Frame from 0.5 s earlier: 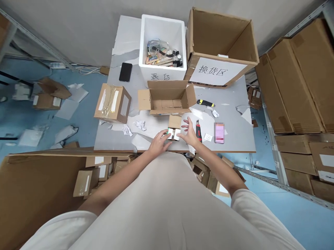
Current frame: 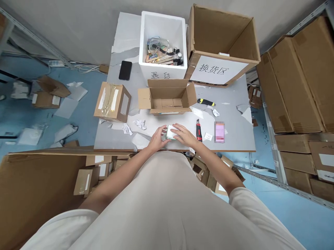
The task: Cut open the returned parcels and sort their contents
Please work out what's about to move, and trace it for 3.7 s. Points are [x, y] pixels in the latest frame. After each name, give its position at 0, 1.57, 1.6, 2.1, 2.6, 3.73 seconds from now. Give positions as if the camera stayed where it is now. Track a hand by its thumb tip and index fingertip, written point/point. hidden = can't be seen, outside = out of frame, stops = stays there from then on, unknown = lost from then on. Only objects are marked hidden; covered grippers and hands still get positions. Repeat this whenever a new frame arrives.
green and pink product box: [170, 133] [292, 6] [291, 4] [248, 47] [234, 63] [239, 61]
left hand: [171, 140]/[167, 127] [160, 113]/[156, 106] [160, 114]/[156, 106] [157, 116]/[155, 109] [157, 116]/[155, 109] [155, 115]/[153, 111]
right hand: [174, 137]/[170, 131] [309, 7]/outside [296, 11]/outside [251, 45]/[264, 37] [229, 64]/[240, 59] [182, 113]/[183, 109]

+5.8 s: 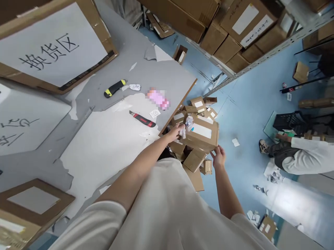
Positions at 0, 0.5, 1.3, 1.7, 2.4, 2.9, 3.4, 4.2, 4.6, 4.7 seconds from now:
taped cardboard parcel: [29, 212] [29, 212] [26, 216] [45, 199] [113, 145] [117, 142] [114, 149] [117, 147] [118, 150] [115, 148]
left hand: [184, 125]/[182, 125] [107, 157]/[105, 155] outside/[18, 245] outside/[4, 240] [96, 174]/[90, 166] [103, 176]/[103, 170] [102, 181]/[93, 175] [108, 183]/[104, 176] [95, 183]/[96, 177] [95, 182]/[94, 176]
right hand: [211, 144]/[209, 142] [147, 129]/[148, 128] outside outside/[6, 191] [131, 151]/[126, 135] [134, 143]/[129, 141] [123, 153]/[120, 146] [134, 149]/[131, 147] [117, 145]/[126, 144] [116, 144]/[124, 144]

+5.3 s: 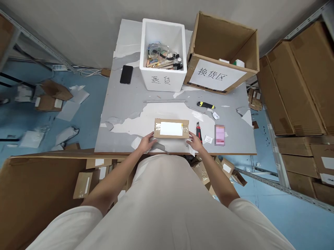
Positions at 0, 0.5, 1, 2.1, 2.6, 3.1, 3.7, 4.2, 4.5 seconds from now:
taped cardboard parcel: [171, 128] [171, 132] [171, 129] [171, 128] [171, 122] stops
red and black utility knife: [199, 132] [199, 132] [199, 132] [199, 132] [198, 130] [199, 118] [169, 122] [187, 125] [197, 126]
left hand: [158, 140]/[155, 132] [155, 132]/[155, 130] [152, 137]/[153, 132] [157, 132]/[156, 128] [155, 128]/[154, 122] [168, 136]/[176, 135] [166, 135]/[174, 134] stops
right hand: [187, 142]/[187, 132] [186, 132]/[185, 133] [188, 136]/[186, 131] [187, 130]/[185, 128] [193, 134]/[198, 129] [198, 124]/[198, 116] [172, 125]/[163, 119] [196, 124]/[183, 122] [209, 126]/[193, 123]

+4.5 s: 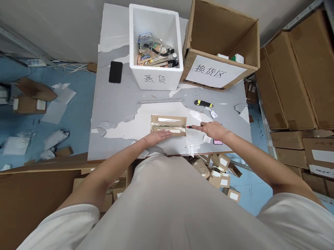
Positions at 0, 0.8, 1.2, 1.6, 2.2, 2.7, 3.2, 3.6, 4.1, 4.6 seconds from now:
red and black utility knife: [195, 127] [197, 133] [198, 135] [198, 144] [195, 125] [192, 122] [187, 138] [189, 115] [191, 129] [194, 129]
left hand: [163, 138]/[173, 137] [163, 138]/[163, 115] [164, 137]/[164, 116] [163, 138]/[164, 116] [152, 124]/[151, 124] [159, 131]/[153, 123] [157, 114]/[157, 110] [150, 137]/[148, 137] [161, 140]/[159, 115] [161, 140]/[160, 116]
right hand: [209, 129]/[192, 126] [197, 139]/[196, 130] [199, 143]/[196, 133] [200, 151]/[198, 141] [183, 127]/[182, 125] [183, 126]/[182, 123] [187, 138]/[186, 137] [189, 115]/[189, 115] [193, 134]/[192, 125] [195, 132]/[195, 124]

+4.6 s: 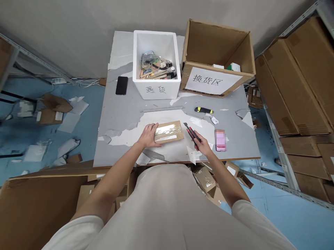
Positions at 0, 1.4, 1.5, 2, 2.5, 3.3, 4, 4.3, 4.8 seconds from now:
taped cardboard parcel: [168, 132] [167, 133] [168, 133] [165, 134] [165, 142] [165, 138] [167, 133] stops
red and black utility knife: [193, 135] [196, 143] [203, 141] [190, 134] [186, 131] [186, 142] [190, 123] [167, 132] [162, 131]
left hand: [161, 147]/[159, 124] [160, 146]/[159, 124] [160, 147]/[159, 124] [154, 150]/[145, 133] [150, 140]/[151, 144] [153, 151]/[153, 148] [156, 139]/[150, 132] [159, 143]/[164, 140] [159, 143]/[164, 139]
right hand: [194, 138]/[194, 130] [200, 148]/[197, 140] [202, 145]/[202, 138] [184, 142]/[187, 138] [182, 138]/[186, 138] [181, 150]/[185, 146] [186, 130]/[189, 128] [174, 137]/[166, 130] [172, 134]/[159, 130]

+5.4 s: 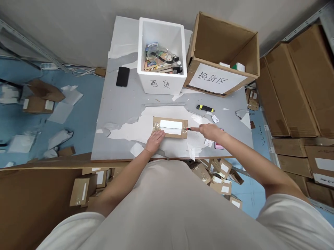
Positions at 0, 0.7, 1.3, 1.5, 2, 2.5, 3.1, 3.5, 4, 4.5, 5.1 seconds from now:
red and black utility knife: [194, 128] [199, 133] [193, 137] [195, 137] [196, 139] [194, 141] [194, 143] stops
left hand: [161, 138]/[167, 134] [164, 133]/[165, 129] [167, 141]/[168, 118] [167, 140]/[168, 118] [168, 139]/[168, 118] [168, 140]/[168, 120] [168, 140]/[169, 120] stops
right hand: [203, 132]/[189, 128] [198, 138]/[198, 134] [194, 142]/[196, 134] [195, 142]/[198, 134] [196, 145]/[196, 136] [194, 146]/[194, 137] [196, 149]/[194, 139] stops

